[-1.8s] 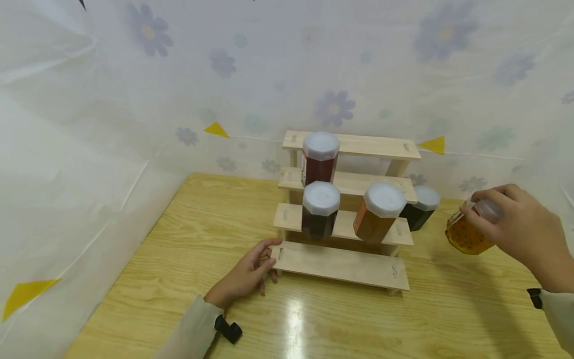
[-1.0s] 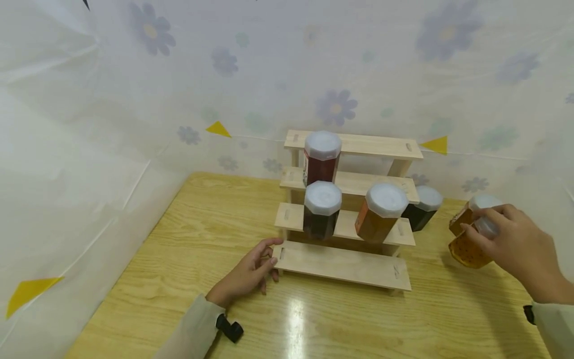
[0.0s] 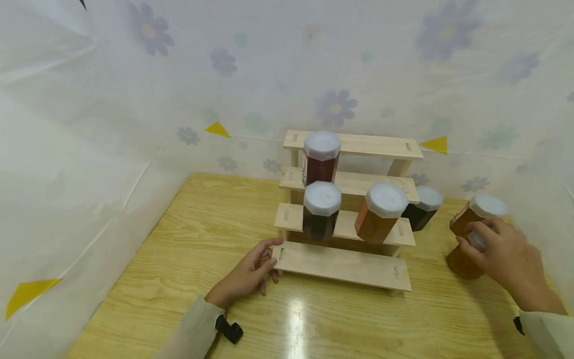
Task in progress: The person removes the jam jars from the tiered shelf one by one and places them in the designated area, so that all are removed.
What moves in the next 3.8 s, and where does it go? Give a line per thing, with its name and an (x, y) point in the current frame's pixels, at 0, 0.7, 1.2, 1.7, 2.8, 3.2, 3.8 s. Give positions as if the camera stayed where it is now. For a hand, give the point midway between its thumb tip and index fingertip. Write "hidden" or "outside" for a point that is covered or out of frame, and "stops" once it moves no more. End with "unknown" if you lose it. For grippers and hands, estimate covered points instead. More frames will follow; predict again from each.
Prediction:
right hand: (462, 236) (466, 238) (471, 238) (473, 238) (474, 195) (451, 180) (419, 161)

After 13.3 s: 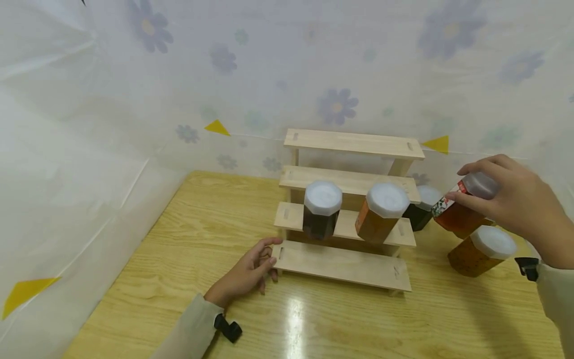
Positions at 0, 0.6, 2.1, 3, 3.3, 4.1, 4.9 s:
dark red jam jar: (465, 204) (448, 223) (435, 249) (427, 246) (427, 244) (427, 241) (431, 235)
right hand: (460, 189) (447, 211) (431, 238) (424, 236) (424, 231) (423, 232) (425, 213)

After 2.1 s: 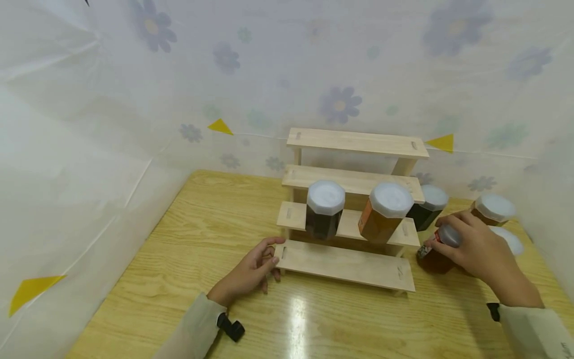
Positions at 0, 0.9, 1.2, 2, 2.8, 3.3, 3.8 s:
dark red jam jar: (439, 249) (431, 247) (431, 244) (431, 241) (436, 236) stops
right hand: (435, 238) (428, 236) (428, 231) (427, 232) (429, 213) (417, 208) (402, 209)

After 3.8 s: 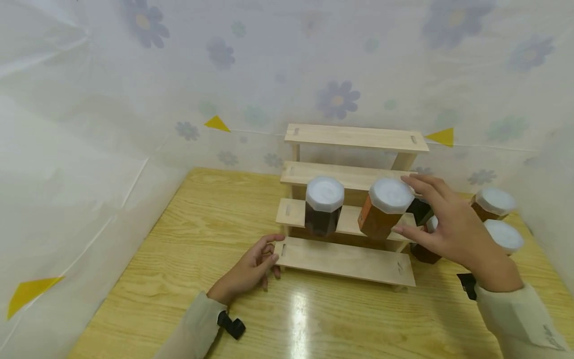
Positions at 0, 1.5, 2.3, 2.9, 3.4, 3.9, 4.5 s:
orange jam jar with orange label: (385, 208) (382, 210) (382, 210) (383, 210) (385, 210) (405, 210) (436, 226)
right hand: (402, 205) (377, 197) (379, 197) (378, 195) (379, 197) (404, 197) (435, 210)

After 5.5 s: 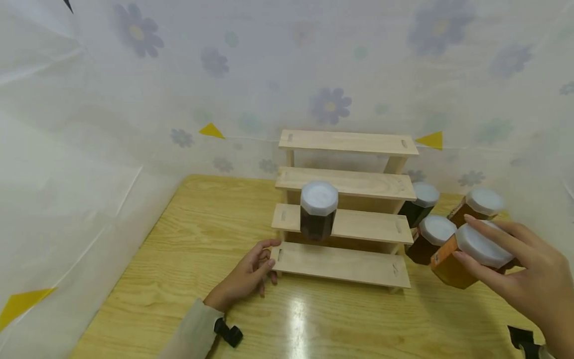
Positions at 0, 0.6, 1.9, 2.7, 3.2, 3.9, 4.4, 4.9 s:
orange jam jar with orange label: (470, 254) (486, 269) (489, 290) (496, 290) (497, 289) (484, 292) stops
right hand: (469, 237) (481, 249) (486, 272) (498, 271) (497, 265) (487, 242) (444, 226) (422, 218)

